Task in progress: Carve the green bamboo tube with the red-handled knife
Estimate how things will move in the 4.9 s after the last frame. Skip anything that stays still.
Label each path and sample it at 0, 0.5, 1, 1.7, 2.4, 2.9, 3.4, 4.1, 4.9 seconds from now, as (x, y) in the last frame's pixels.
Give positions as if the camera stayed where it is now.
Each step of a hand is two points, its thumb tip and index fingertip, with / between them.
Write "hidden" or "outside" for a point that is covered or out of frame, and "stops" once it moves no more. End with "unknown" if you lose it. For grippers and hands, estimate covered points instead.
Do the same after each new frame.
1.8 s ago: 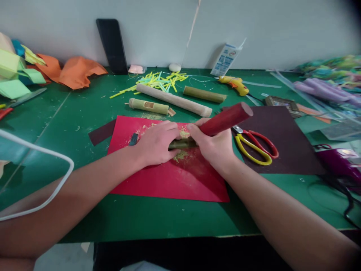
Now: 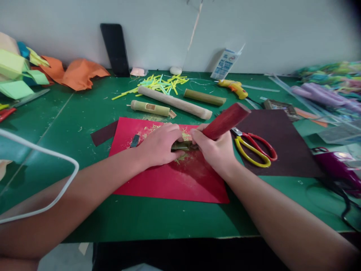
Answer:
red-handled carving knife: (219, 126) (221, 129) (214, 128) (222, 125) (219, 129) (212, 128) (221, 125) (210, 129) (212, 127)
right hand: (192, 132)/(198, 143) (190, 130)/(196, 138) (188, 136)/(196, 144) (193, 130)/(199, 141) (189, 129)/(194, 136) (189, 135)/(196, 145) (192, 127)/(198, 138) (186, 137)/(194, 144) (189, 134)/(196, 143)

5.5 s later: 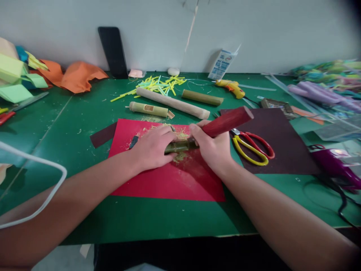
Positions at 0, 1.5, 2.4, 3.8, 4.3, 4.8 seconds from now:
red-handled carving knife: (220, 125) (210, 126) (148, 117) (148, 136) hidden hidden
dark green bamboo tube: (177, 146) (174, 145) (178, 148) (172, 155) (175, 154) (179, 153)
left hand: (175, 153)/(174, 146) (177, 151)/(175, 145) (167, 108)/(158, 114) (172, 135)/(169, 141) unknown
right hand: (191, 126)/(194, 136) (180, 129)/(184, 138) (181, 156)/(179, 140) (178, 157)/(172, 149) (177, 156)/(176, 152) (178, 156)/(176, 152)

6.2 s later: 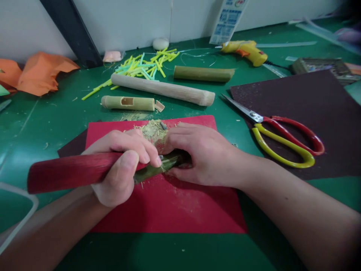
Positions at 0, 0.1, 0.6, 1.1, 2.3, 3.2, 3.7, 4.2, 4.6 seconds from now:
red-handled carving knife: (95, 168) (101, 168) (108, 165) (97, 171) (96, 163) (106, 166) (108, 159) (109, 148) (109, 138)
dark green bamboo tube: (161, 166) (162, 167) (167, 163) (163, 165) (163, 164) (165, 163) (167, 161) (163, 162) (162, 150)
left hand: (145, 153)/(149, 164) (149, 152)/(152, 163) (158, 151)/(158, 166) (149, 151)/(148, 169) (143, 147)/(148, 165) (155, 151)/(154, 160) (158, 151)/(160, 161) unknown
right hand: (171, 167)/(165, 160) (171, 166)/(165, 160) (172, 166)/(167, 162) (171, 166)/(166, 161) (170, 167)/(167, 160) (167, 169)/(163, 159) (168, 166)/(165, 160) (174, 164)/(165, 156) (168, 157)/(167, 149)

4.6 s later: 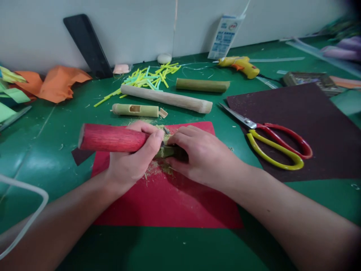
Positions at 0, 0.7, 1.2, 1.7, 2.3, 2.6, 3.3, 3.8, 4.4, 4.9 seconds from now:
red-handled carving knife: (123, 139) (125, 142) (128, 140) (145, 130) (145, 127) (140, 125) (139, 126) (139, 124) (135, 123) (138, 127)
left hand: (161, 129)/(160, 141) (156, 133)/(159, 140) (160, 134)/(161, 144) (166, 134)/(166, 142) (169, 128)/(164, 140) (165, 129)/(163, 139) (164, 132)/(161, 142) (166, 128)/(162, 139) (163, 127)/(159, 140) (166, 132)/(161, 143)
right hand: (171, 158)/(170, 152) (167, 162)/(176, 159) (166, 163)/(175, 161) (166, 160)/(173, 157) (167, 159)/(176, 159) (168, 159)/(176, 159) (167, 158)/(170, 158) (168, 159)/(173, 157) stops

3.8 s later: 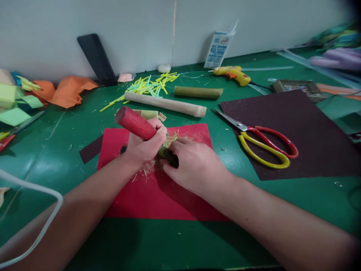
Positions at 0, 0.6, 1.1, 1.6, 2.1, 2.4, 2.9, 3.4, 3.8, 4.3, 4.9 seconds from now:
red-handled carving knife: (140, 126) (136, 125) (139, 129) (139, 127) (142, 128) (135, 126) (139, 129) (134, 129) (134, 124) (139, 118) (143, 121)
left hand: (164, 130)/(160, 140) (161, 129)/(157, 140) (164, 133)/(159, 143) (166, 128)/(162, 139) (167, 131)/(161, 142) (163, 131)/(158, 143) (166, 133)/(162, 143) (164, 127)/(164, 128) (165, 123)/(161, 127) (171, 120)/(160, 131) (166, 121)/(158, 139)
right hand: (166, 158)/(170, 157) (166, 158)/(172, 157) (167, 158)/(171, 159) (170, 156)/(174, 155) (168, 156)/(174, 156) (169, 156)/(174, 155) (169, 157)/(175, 156) (170, 156)/(178, 156) (171, 155)/(178, 153) (169, 156)/(176, 153) (171, 157)/(175, 155)

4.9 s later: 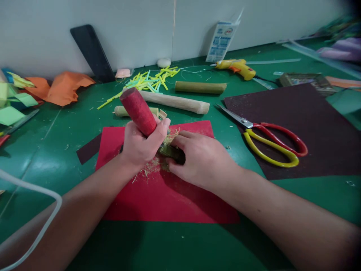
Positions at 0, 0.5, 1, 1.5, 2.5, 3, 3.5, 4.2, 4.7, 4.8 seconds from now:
left hand: (168, 118)/(159, 138) (167, 121)/(159, 139) (165, 122)/(157, 139) (165, 126)/(155, 140) (165, 126)/(155, 140) (165, 123)/(157, 139) (166, 126)/(159, 140) (168, 121)/(161, 136) (166, 125)/(158, 140) (165, 123)/(158, 138)

